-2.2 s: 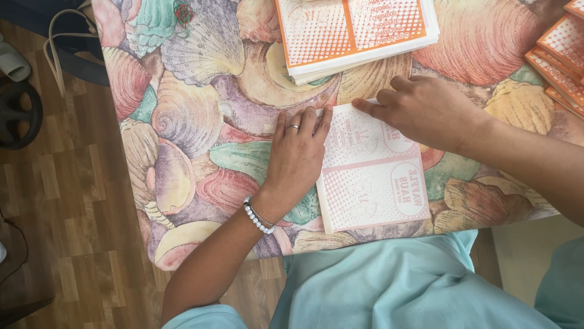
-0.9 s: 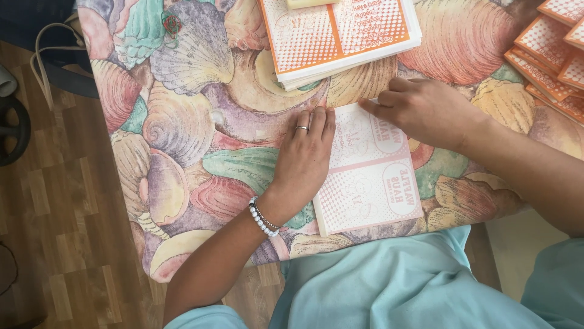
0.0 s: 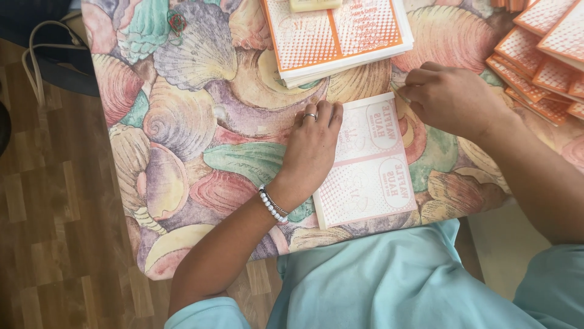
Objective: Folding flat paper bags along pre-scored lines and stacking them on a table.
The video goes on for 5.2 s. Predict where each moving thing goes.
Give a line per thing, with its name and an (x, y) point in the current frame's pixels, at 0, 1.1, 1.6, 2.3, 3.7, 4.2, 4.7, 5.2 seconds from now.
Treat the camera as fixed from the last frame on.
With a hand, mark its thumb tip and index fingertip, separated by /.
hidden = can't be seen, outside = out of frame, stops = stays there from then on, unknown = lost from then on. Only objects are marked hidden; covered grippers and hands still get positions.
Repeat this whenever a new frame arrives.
orange and white Waffle Haus paper bag: (360, 160) (358, 162) (349, 141) (368, 95) (366, 75) (377, 94) (362, 108) (365, 111)
left hand: (325, 131)/(337, 103) (314, 120)/(319, 113) (307, 98)/(302, 96) (311, 104)/(315, 94) (352, 67)/(343, 30) (363, 76)/(365, 57) (353, 78)/(356, 68) (343, 84)/(347, 68)
right hand: (414, 95)/(405, 98) (379, 109)/(380, 111) (384, 124)/(386, 58) (400, 100)/(401, 59) (357, 54)/(371, 11) (370, 81)/(387, 60) (359, 90)/(376, 72) (365, 100)/(375, 66)

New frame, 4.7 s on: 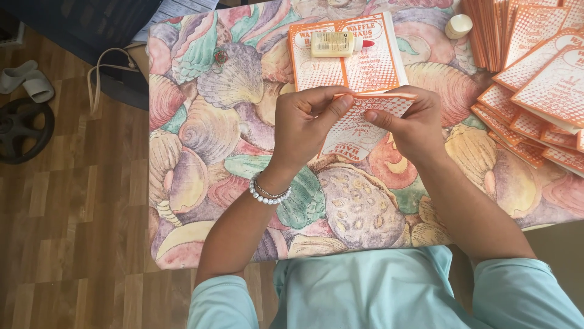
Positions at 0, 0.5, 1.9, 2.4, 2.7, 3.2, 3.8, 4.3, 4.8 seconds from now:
orange and white Waffle Haus paper bag: (358, 123) (361, 126) (352, 116) (349, 124) (354, 122) (351, 125) (351, 128) (371, 148) (348, 105)
left hand: (350, 98)/(354, 91) (343, 102)/(347, 91) (338, 99)/(339, 96) (338, 98)/(338, 89) (334, 101)/(331, 93) (336, 99)/(331, 95) (337, 100)/(333, 95) (344, 98)/(342, 99) (323, 93)/(323, 87)
right hand: (357, 112)/(372, 99) (362, 120)/(371, 95) (370, 120)/(376, 111) (388, 105)/(393, 101) (396, 101)/(402, 96) (398, 104)/(400, 96) (396, 109)/(398, 100) (399, 87)/(401, 78) (330, 117)/(332, 116)

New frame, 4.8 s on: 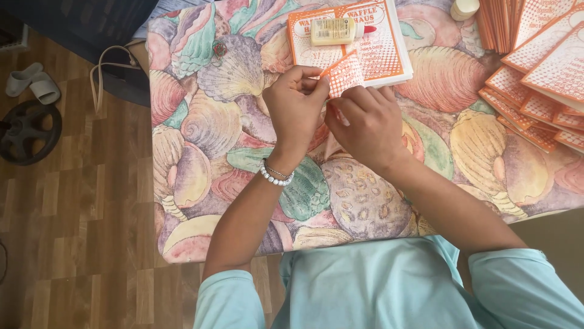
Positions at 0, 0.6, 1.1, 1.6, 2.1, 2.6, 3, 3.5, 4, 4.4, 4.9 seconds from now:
orange and white Waffle Haus paper bag: (349, 91) (363, 128) (355, 136) (354, 138) (355, 138) (355, 138) (351, 139) (355, 136) (354, 133) (349, 135) (355, 139)
left hand: (322, 80)/(322, 74) (307, 124)/(310, 112) (328, 158)/(334, 135) (330, 162)/(335, 134) (329, 162)/(336, 131) (328, 161)/(335, 131) (327, 161)/(333, 130) (327, 158)/(333, 128) (328, 161)/(334, 129) (327, 162)/(333, 132) (329, 163)/(333, 134)
right hand: (331, 105)/(332, 103) (344, 159)/(345, 162) (349, 168)/(350, 168) (395, 154)/(384, 154) (391, 158)/(385, 151) (398, 156)/(391, 150) (348, 126)/(348, 127) (380, 107)/(392, 120) (367, 158)/(364, 153) (370, 139)/(352, 121) (397, 120)/(383, 109)

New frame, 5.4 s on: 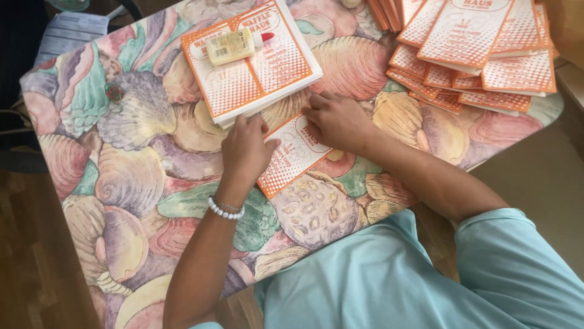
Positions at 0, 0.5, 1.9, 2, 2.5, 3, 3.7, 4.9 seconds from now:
orange and white Waffle Haus paper bag: (292, 154) (297, 155) (498, 29) (503, 41) (497, 44) stops
left hand: (278, 144)/(265, 133) (285, 153)/(269, 140) (256, 115)/(232, 83) (253, 121)/(235, 90) (236, 104)/(234, 103) (243, 120)/(230, 105) (235, 101)/(233, 101) (233, 106)/(225, 109)
right hand: (308, 122)/(310, 119) (305, 121)/(313, 119) (517, 41)/outside (537, 15)/outside (244, 112)/(243, 101) (255, 78)/(250, 82) (241, 102)/(238, 97) (243, 88)/(242, 81)

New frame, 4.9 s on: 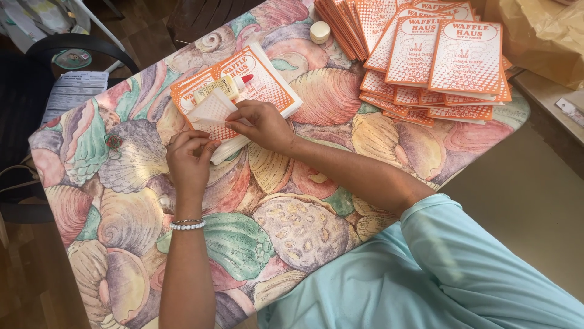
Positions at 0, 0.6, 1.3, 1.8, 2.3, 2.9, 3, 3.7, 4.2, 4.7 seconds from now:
orange and white Waffle Haus paper bag: (232, 98) (228, 98) (227, 102) (228, 107) (188, 40) (199, 99) (200, 117) (224, 140) (225, 143) (231, 147)
small glue bottle with red tip: (219, 89) (219, 89) (219, 89) (218, 94) (197, 94) (203, 92) (204, 91) (210, 89) stops
left hand: (222, 141)/(215, 145) (208, 137)/(214, 134) (199, 138)/(178, 121) (207, 131)/(203, 131) (133, 44)/(121, 69) (117, 131)/(113, 116) (119, 145)/(112, 126) (170, 176)/(181, 177) (174, 178)/(178, 172) (178, 177)/(182, 171)
right hand: (229, 125)/(228, 119) (225, 136)/(223, 133) (228, 127)/(219, 122) (222, 105)/(209, 92) (211, 99)/(195, 86) (246, 99)/(226, 32) (239, 110)/(233, 78) (268, 132)/(272, 116) (267, 134)/(267, 105) (272, 132)/(271, 102)

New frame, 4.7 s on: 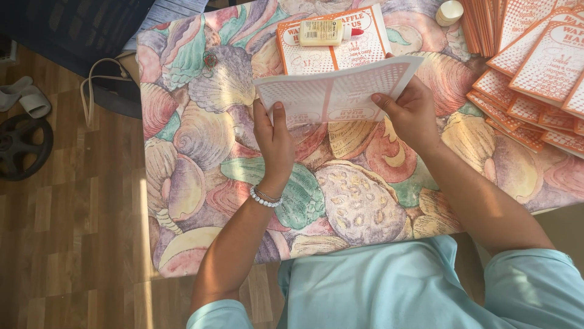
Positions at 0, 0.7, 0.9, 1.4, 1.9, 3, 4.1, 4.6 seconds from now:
orange and white Waffle Haus paper bag: (328, 96) (330, 92) (330, 87) (333, 94) (334, 87) (360, 171) stops
left hand: (277, 105)/(279, 101) (275, 104)/(283, 100) (278, 104)/(286, 99) (279, 104)/(285, 98) (282, 102)/(287, 100) (305, 134)/(309, 125) (302, 137)/(305, 137) (306, 140)/(316, 138)
right hand: (375, 95)/(385, 63) (375, 96)/(383, 81) (373, 96)/(381, 79) (369, 102)/(378, 86) (359, 84)/(386, 39) (345, 128)/(340, 124) (357, 125)/(351, 128) (355, 136)/(343, 133)

